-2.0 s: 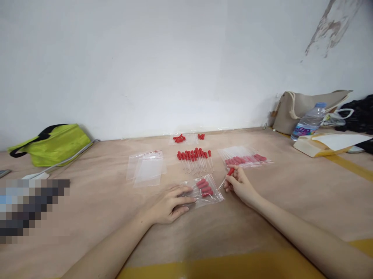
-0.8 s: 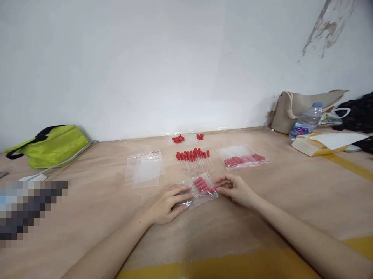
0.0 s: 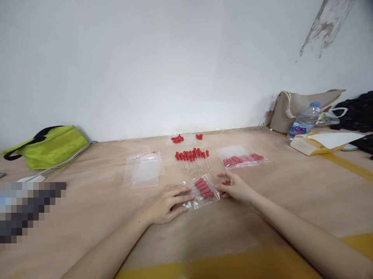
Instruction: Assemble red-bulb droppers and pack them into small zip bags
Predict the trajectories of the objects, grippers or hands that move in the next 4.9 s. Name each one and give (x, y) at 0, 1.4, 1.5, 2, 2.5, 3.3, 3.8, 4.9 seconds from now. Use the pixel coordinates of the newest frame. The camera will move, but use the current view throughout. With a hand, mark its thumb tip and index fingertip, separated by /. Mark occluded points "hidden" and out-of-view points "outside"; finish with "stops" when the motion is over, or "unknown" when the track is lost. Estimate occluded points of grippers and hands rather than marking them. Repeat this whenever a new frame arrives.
small clear zip bag: (198, 193) (219, 159) (221, 156) stops
small clear zip bag: (146, 173) (147, 169) (148, 168) (193, 202) (193, 201) (195, 200) stops
red-bulb dropper: hidden hidden (209, 159) (209, 160) (217, 163) (220, 175) (221, 173) (201, 196)
left hand: (186, 209)/(195, 198) (151, 178)/(149, 174) (151, 176)/(151, 172) (175, 204)/(183, 188) unknown

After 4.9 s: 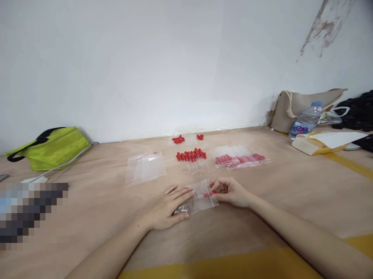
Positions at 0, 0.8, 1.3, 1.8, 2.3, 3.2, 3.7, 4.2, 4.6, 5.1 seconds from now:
small clear zip bag: (195, 198) (199, 194) stops
red-bulb dropper: hidden hidden (207, 161) (218, 165) (227, 174) (210, 184) (205, 191) (199, 193) stops
left hand: (190, 217)/(196, 193) (183, 204)/(191, 194) (182, 202)/(191, 195) (183, 203)/(191, 195) (183, 203)/(191, 194) (184, 203)/(190, 187) (185, 203)/(191, 189) (185, 203)/(191, 189) (185, 203)/(192, 192) (185, 204)/(192, 195)
right hand: (214, 197)/(214, 193) (218, 184)/(216, 187) (206, 161)/(205, 159) (217, 159)/(217, 162) (227, 167)/(232, 161) (215, 183)/(216, 179) (216, 190)/(217, 188) (215, 192)/(210, 189) (215, 187)/(213, 183) (201, 159)/(201, 157)

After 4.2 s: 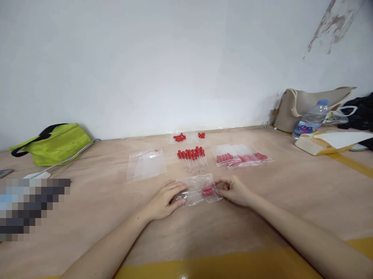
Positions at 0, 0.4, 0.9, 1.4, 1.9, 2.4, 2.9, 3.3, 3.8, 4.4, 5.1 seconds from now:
red-bulb dropper: hidden hidden (203, 158) (204, 156) (221, 160) (225, 172) (228, 171) (207, 188) (199, 190) stops
right hand: (216, 190)/(211, 187) (216, 186)/(214, 182) (202, 157)/(202, 155) (202, 158)/(202, 155) (218, 160)/(222, 146) (223, 170)/(231, 162) (227, 169)/(234, 164) (214, 185)/(214, 182) (215, 189)/(209, 187) (216, 184)/(212, 186) (204, 159)/(205, 160)

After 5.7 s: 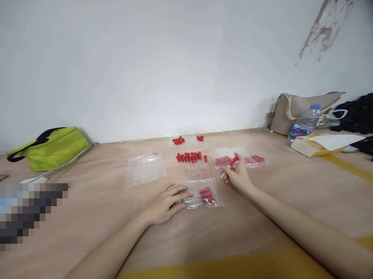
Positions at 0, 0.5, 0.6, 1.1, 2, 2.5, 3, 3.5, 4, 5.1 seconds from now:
red-bulb dropper: (228, 169) (227, 172) (225, 173) (216, 180) (198, 189) (198, 189) (198, 189) (198, 189) (198, 189) hidden
red-bulb dropper: (207, 164) (207, 164) (207, 164) (207, 164) (207, 164) (207, 164) (217, 167) (228, 170) (224, 173) (202, 187)
right hand: (223, 166)/(234, 152) (224, 169)/(232, 162) (223, 170)/(230, 164) (222, 172)/(223, 169) (210, 183)/(208, 185) (215, 166)/(213, 165) unknown

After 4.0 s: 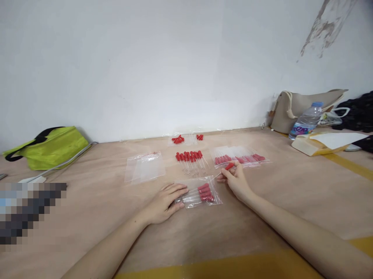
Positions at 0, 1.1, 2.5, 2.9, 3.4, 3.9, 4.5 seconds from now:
small clear zip bag: (199, 192) (199, 192) (199, 192) (202, 191) (224, 153) (217, 158) hidden
small clear zip bag: hidden (148, 167) (148, 167) (148, 167) (148, 167) (148, 167) (183, 192)
red-bulb dropper: (223, 172) (201, 186) (197, 187) (199, 183) hidden hidden hidden
left hand: (183, 204)/(191, 191) (183, 204)/(191, 189) (183, 204)/(193, 194) (182, 202)/(188, 188) (156, 176)/(152, 168) (153, 176)/(154, 173) (165, 191)/(171, 192)
right hand: (221, 168)/(229, 164) (211, 179)/(214, 178) (205, 185)/(208, 181) (210, 185)/(209, 185) (228, 150)/(232, 151) (219, 166)/(226, 160) (204, 160)/(203, 158)

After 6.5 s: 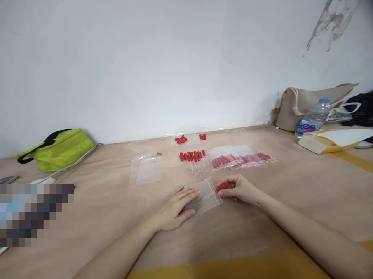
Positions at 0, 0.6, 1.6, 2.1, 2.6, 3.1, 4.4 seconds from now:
red-bulb dropper: (214, 191) (206, 198) (208, 202) stops
red-bulb dropper: hidden hidden (206, 160) (206, 160) (206, 154) (232, 171) (206, 200)
left hand: (194, 212)/(201, 194) (195, 210)/(202, 194) (190, 213)/(198, 202) (190, 211)/(197, 203) (190, 215)/(198, 203) (189, 213)/(198, 203) (191, 213)/(198, 197)
right hand: (219, 194)/(217, 189) (219, 199)/(215, 194) (223, 199)/(217, 196) (216, 162)/(212, 163) (206, 153)/(207, 147) (230, 168)/(237, 156) (221, 189)/(219, 191)

